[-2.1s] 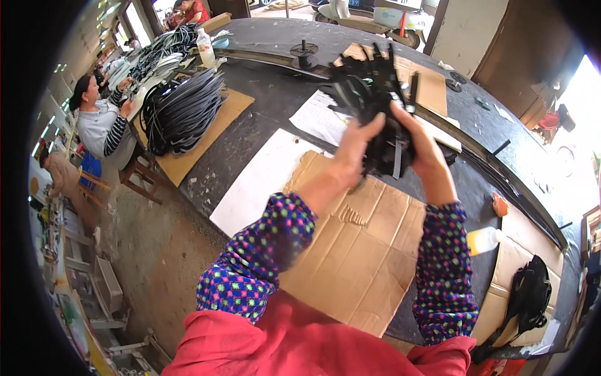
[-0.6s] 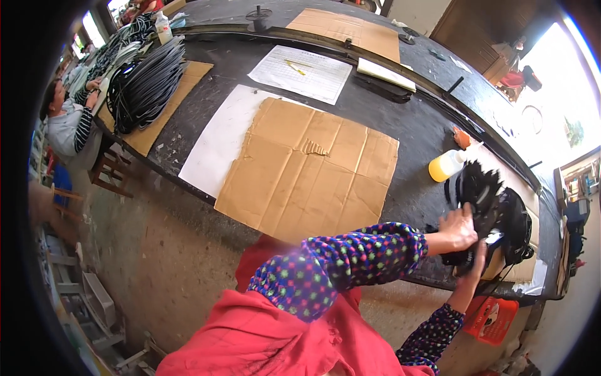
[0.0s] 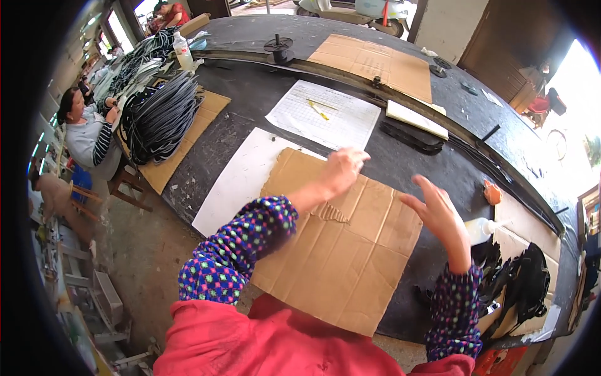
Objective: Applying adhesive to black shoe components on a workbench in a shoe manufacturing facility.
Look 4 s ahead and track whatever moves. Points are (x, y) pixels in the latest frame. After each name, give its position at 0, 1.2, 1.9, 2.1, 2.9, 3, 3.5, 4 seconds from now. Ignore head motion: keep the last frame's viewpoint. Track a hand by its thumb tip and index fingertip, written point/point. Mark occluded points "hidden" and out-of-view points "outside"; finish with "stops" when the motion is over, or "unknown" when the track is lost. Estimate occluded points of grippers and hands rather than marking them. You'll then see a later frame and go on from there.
bundle of black shoe strips: (485, 271) (485, 271) (485, 271) (485, 271) (485, 271) (485, 271) (485, 271) (475, 283)
glue squeeze bottle: (479, 230) (479, 230) (479, 230) (479, 230) (469, 229) (458, 254) (471, 365) (513, 306)
yellow pen: (318, 110) (320, 111) (337, 108) (324, 107) (319, 105) stops
left hand: (360, 162)/(366, 157) (312, 111)/(310, 106) (327, 106)/(326, 101) (315, 107)/(315, 103) (440, 208)/(442, 189) (460, 252)/(462, 236) (476, 341)/(464, 352) (474, 275)/(459, 265)
right hand: (406, 196)/(417, 177) (387, 150)/(404, 141) (373, 174)/(378, 158) (367, 188)/(374, 172) (449, 229)/(485, 220) (436, 261)/(478, 241) (443, 371)/(478, 375) (515, 328)/(518, 301)

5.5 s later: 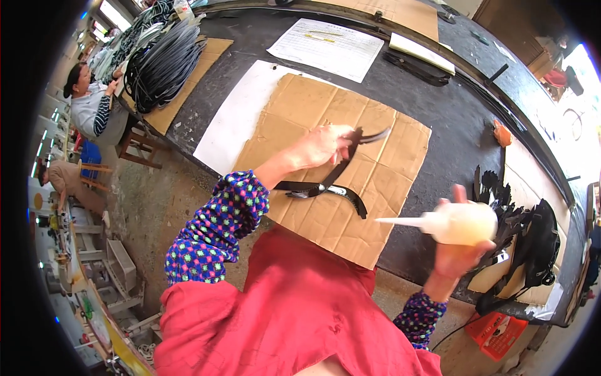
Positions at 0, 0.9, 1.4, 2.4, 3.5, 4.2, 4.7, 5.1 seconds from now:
bundle of black shoe strips: (496, 216) (496, 216) (496, 216) (483, 213) (464, 233) stops
glue squeeze bottle: (460, 224) (375, 181) (510, 236) (513, 233) (519, 229) (433, 149) (450, 155) (471, 191)
curved black shoe strip: (333, 175) (336, 179) (351, 169) (332, 180) (332, 180) (331, 187) (344, 153) (318, 164)
curved black shoe strip: (362, 139) (290, 134) (284, 147) stops
small bunch of black strips: hidden hidden hidden (474, 202) (270, 147) stops
left hand: (351, 140)/(351, 145) (293, 141)/(305, 130) (337, 187)/(348, 175) (475, 224)/(468, 209) (285, 161)/(279, 123) (361, 177)/(353, 163) (345, 157)/(350, 144) (313, 165)/(321, 157)
right hand: (493, 247)/(473, 197) (416, 187)/(389, 161) (529, 276)/(529, 228) (522, 262)/(522, 228) (522, 252)/(526, 223) (452, 167)/(450, 139) (468, 174)/(461, 140) (495, 234)/(491, 161)

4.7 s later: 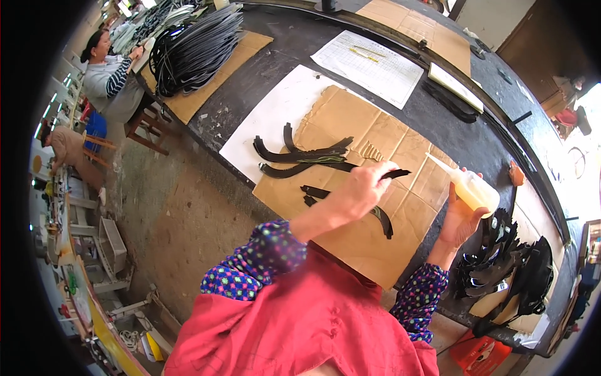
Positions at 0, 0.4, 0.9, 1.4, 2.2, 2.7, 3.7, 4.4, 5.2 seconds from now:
glue squeeze bottle: (474, 192) (494, 228) (485, 245) (487, 259) (499, 270) (506, 276) (506, 276) (509, 278) (504, 275)
curved black shoe strip: (380, 176) (360, 184) (360, 204) (370, 232) (389, 235) (396, 239) (396, 235) (393, 235) (390, 233)
left hand: (386, 181)/(392, 170) (364, 188)/(368, 180) (357, 208)/(361, 200) (382, 234)/(383, 231) (409, 240)/(404, 240) (415, 245)/(412, 244) (414, 243)/(413, 243) stops
right hand: (489, 211)/(483, 178) (511, 266)/(511, 203) (506, 271)/(503, 220) (500, 281)/(503, 241) (504, 288)/(513, 250) (515, 292)/(518, 254) (519, 301)/(521, 255) (515, 297)/(522, 258) (508, 299)/(521, 251)

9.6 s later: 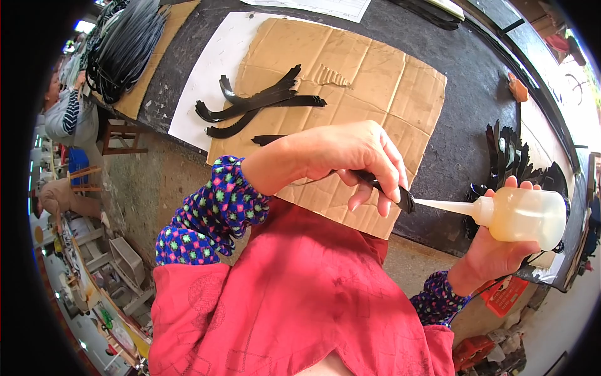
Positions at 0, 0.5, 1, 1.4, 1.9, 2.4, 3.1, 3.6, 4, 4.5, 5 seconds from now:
glue squeeze bottle: (524, 216) (506, 201) (496, 171) (496, 164) (500, 170) (510, 196) (507, 174) (527, 193) stops
curved black shoe strip: (368, 177) (327, 105) (385, 72) (379, 84) stops
curved black shoe strip: (268, 140) (268, 140) (268, 140) (268, 140) (308, 148) (371, 148) (387, 152) (393, 145) (372, 147) stops
left hand: (394, 194)/(396, 194) (378, 99)/(375, 101) (408, 58)/(396, 42) (382, 57)/(374, 50) (354, 148)/(345, 138) (358, 205)/(360, 200) (391, 153)/(386, 141) (404, 161)/(405, 157) (399, 162)/(400, 161) (397, 164)/(400, 162) (402, 168)/(404, 169)
right hand: (538, 250)/(532, 185) (522, 227)/(514, 177) (512, 189)/(501, 153) (510, 181)/(499, 144) (515, 199)/(507, 147) (524, 225)/(519, 173) (524, 200)/(515, 154) (539, 228)/(534, 166) (536, 227)/(533, 159) (536, 227)/(533, 160) (542, 225)/(533, 160)

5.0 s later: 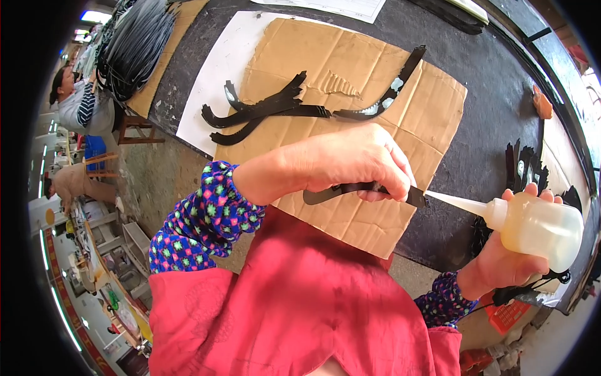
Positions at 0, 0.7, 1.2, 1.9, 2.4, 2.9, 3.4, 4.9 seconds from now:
glue squeeze bottle: (539, 228) (539, 229) (538, 230) (537, 238) (536, 240) (536, 234) (534, 240) (520, 222)
curved black shoe strip: (364, 186) (362, 188) (362, 187) (364, 180) (367, 176) (367, 181) (366, 186) (411, 120)
left hand: (404, 198)/(408, 196) (399, 204)/(406, 204) (400, 203)/(405, 202) (402, 199)/(407, 196) (405, 194)/(411, 192) (402, 200)/(406, 199) (400, 205)/(393, 210) (444, 84)/(437, 65)
right hand: (546, 274)/(551, 193) (546, 275)/(554, 191) (544, 279)/(552, 190) (542, 282)/(554, 197) (540, 285)/(552, 202) (542, 279)/(549, 200) (538, 283)/(548, 204) (530, 249)/(530, 202)

